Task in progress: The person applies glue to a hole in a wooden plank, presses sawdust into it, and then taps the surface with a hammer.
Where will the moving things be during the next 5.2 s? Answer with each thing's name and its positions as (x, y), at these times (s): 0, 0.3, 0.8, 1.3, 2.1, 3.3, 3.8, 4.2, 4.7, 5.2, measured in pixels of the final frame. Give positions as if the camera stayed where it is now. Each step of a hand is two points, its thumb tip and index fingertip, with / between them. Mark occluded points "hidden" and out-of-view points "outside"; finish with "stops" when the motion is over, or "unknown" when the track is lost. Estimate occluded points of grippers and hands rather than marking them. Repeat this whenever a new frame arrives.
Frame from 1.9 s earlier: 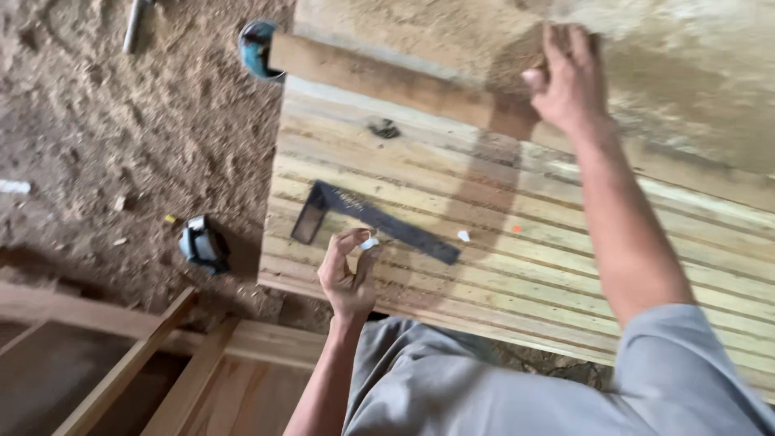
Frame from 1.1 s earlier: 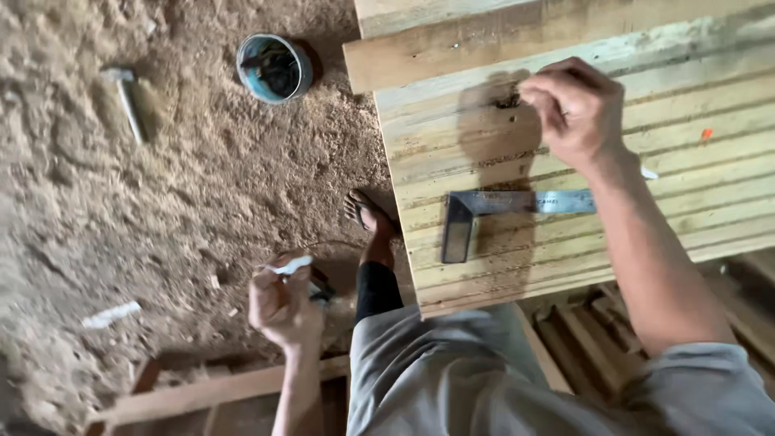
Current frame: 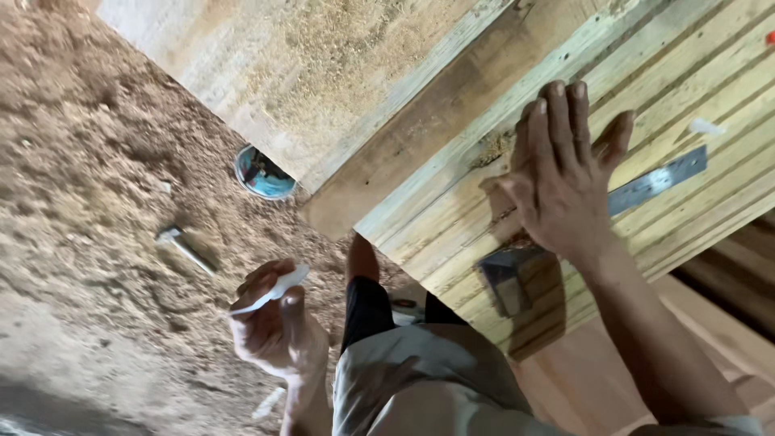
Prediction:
small white glue bottle: (287, 281) (239, 267) (267, 205) outside outside outside outside outside outside outside
left hand: (296, 294)/(276, 292) (239, 284)/(218, 277) (262, 219)/(240, 209) (343, 15)/outside (343, 8)/outside outside outside/(295, 14) outside outside/(303, 7) outside
right hand: (502, 183)/(537, 112) (474, 201)/(524, 135) (456, 207)/(511, 145) (480, 176)/(535, 124) (428, 255)/(445, 197) (477, 161)/(521, 114) (479, 144)/(500, 130) (489, 185)/(488, 137) (505, 194)/(536, 130) (475, 227)/(487, 168)

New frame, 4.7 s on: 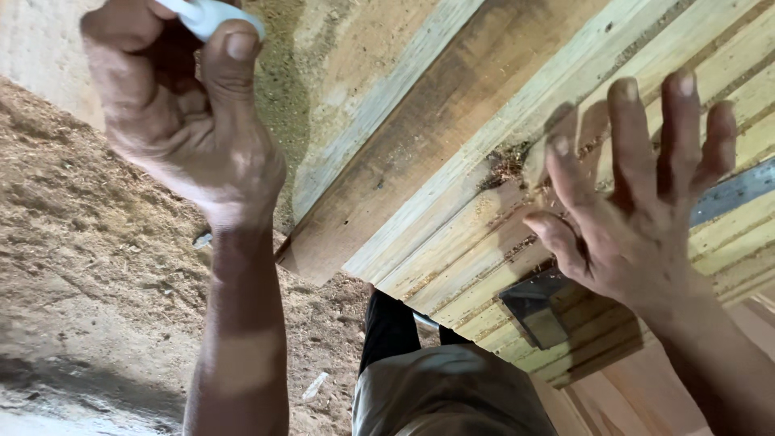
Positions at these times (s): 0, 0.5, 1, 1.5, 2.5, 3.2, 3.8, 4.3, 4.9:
small white glue bottle: (218, 18) (212, 18) (213, 14) (212, 14) (214, 16) (207, 5) (194, 3) (197, 19) (186, 34)
left hand: (234, 21)/(192, 42) (228, 26)/(186, 25) (229, 23)/(191, 5) (223, 29)/(194, 22) (227, 29)/(181, 22) (213, 20)/(184, 22) (216, 10)/outside (222, 20)/(157, 14) (225, 13)/outside
right hand: (527, 229)/(564, 147) (491, 265)/(501, 196) (465, 319)/(454, 250) (497, 274)/(505, 205) (734, 0)/outside (602, 107)/(588, 117) (556, 136)/(542, 146) (536, 176)/(524, 169) (542, 197)/(541, 158)

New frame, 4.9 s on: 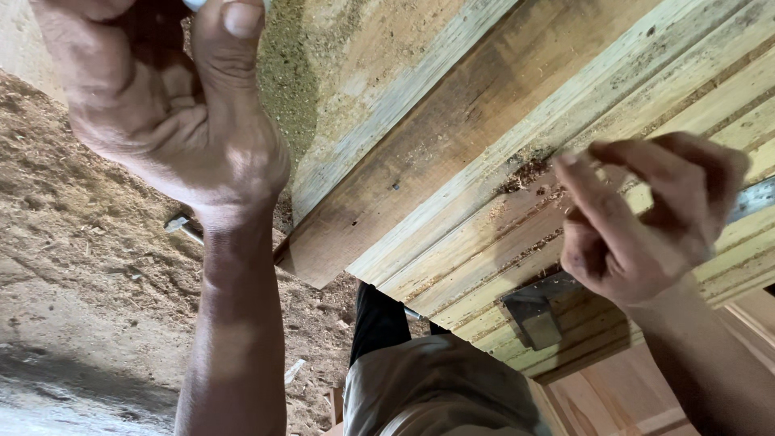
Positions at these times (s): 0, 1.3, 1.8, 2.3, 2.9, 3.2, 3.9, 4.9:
small white glue bottle: (197, 4) (267, 14) outside (221, 1) (230, 25) hidden hidden (219, 14)
left hand: outside outside outside (224, 10)/outside (179, 16)/(45, 54) (175, 38)/(57, 82) (189, 1)/(74, 15) (146, 59)/(67, 89)
right hand: (567, 207)/(567, 166) (485, 252)/(528, 198) (537, 248)/(572, 158) (556, 172)/(565, 154) (519, 177)/(521, 172) (490, 177)/(502, 179) (505, 195)/(511, 198) (484, 284)/(514, 215)

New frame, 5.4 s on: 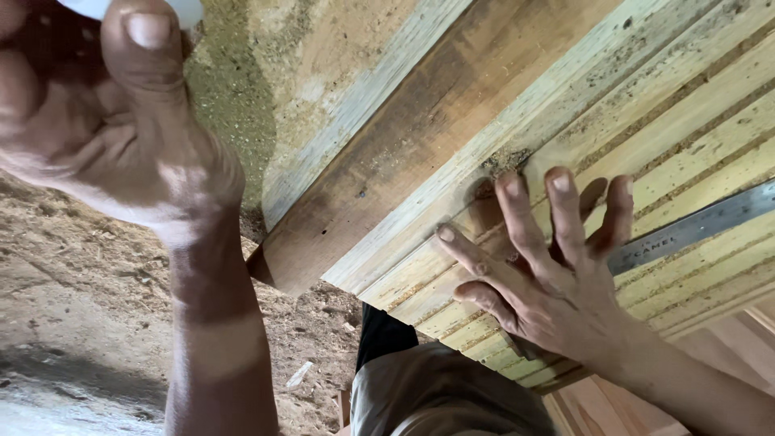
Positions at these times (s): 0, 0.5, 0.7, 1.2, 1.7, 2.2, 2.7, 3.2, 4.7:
small white glue bottle: (145, 6) outside outside outside outside outside outside (197, 84) outside
left hand: (137, 21)/(29, 6) (147, 14)/outside (149, 15)/outside (141, 8)/outside outside outside (178, 12)/outside (191, 119)/(128, 79) outside
right hand: (453, 305)/(444, 235) (490, 282)/(511, 204) (481, 295)/(477, 232) (511, 271)/(522, 201) (536, 230)/(576, 160) (445, 309)/(452, 243) (471, 256)/(532, 181) (500, 273)/(552, 226) unknown

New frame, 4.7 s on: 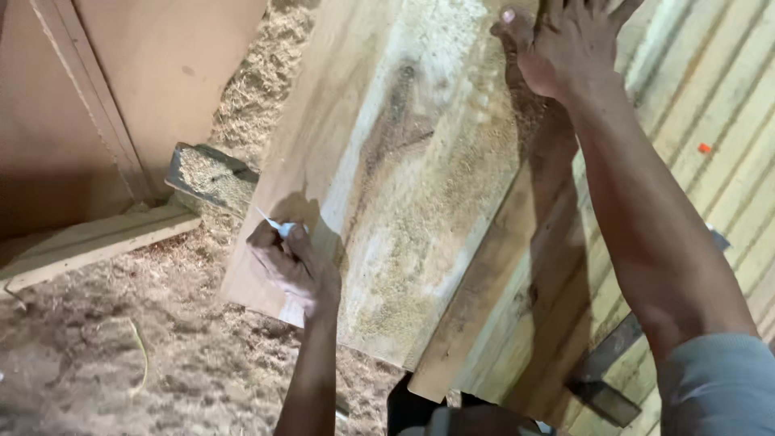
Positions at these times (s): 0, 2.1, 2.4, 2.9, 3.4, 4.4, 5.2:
small white glue bottle: (287, 229) (300, 218) (300, 229) (293, 224) (305, 230) (299, 231) (295, 229)
left hand: (286, 233)/(286, 228) (296, 220)/(291, 222) (290, 231)/(279, 233) (281, 234)/(286, 237) (299, 235)/(301, 228) (289, 237)/(295, 235) (284, 238)/(291, 239)

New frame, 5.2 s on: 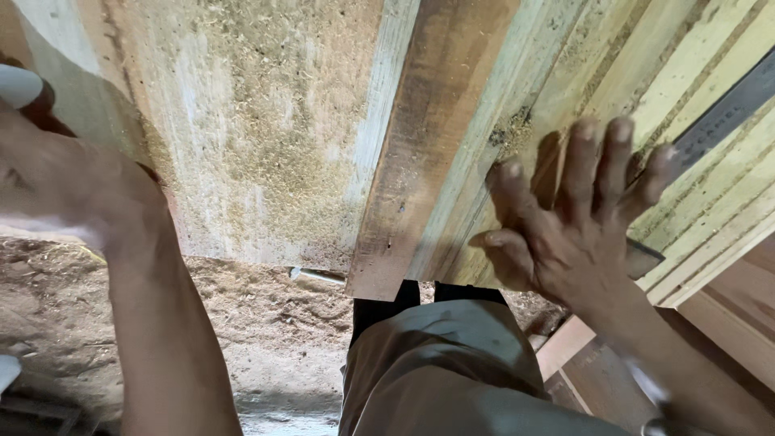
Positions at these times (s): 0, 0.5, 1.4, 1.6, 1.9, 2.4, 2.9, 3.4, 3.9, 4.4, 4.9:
small white glue bottle: (17, 85) (4, 83) outside outside outside outside outside outside outside stops
left hand: outside/(27, 108) outside outside outside outside outside outside outside outside outside outside
right hand: (484, 251)/(514, 169) (490, 247)/(515, 142) (495, 236)/(527, 152) (489, 241)/(517, 159) (496, 239)/(517, 155) (488, 226)/(565, 123) (492, 216)/(569, 119) (461, 220)/(523, 125) (477, 213)/(531, 116) (493, 214)/(518, 118) (518, 200)/(577, 94)

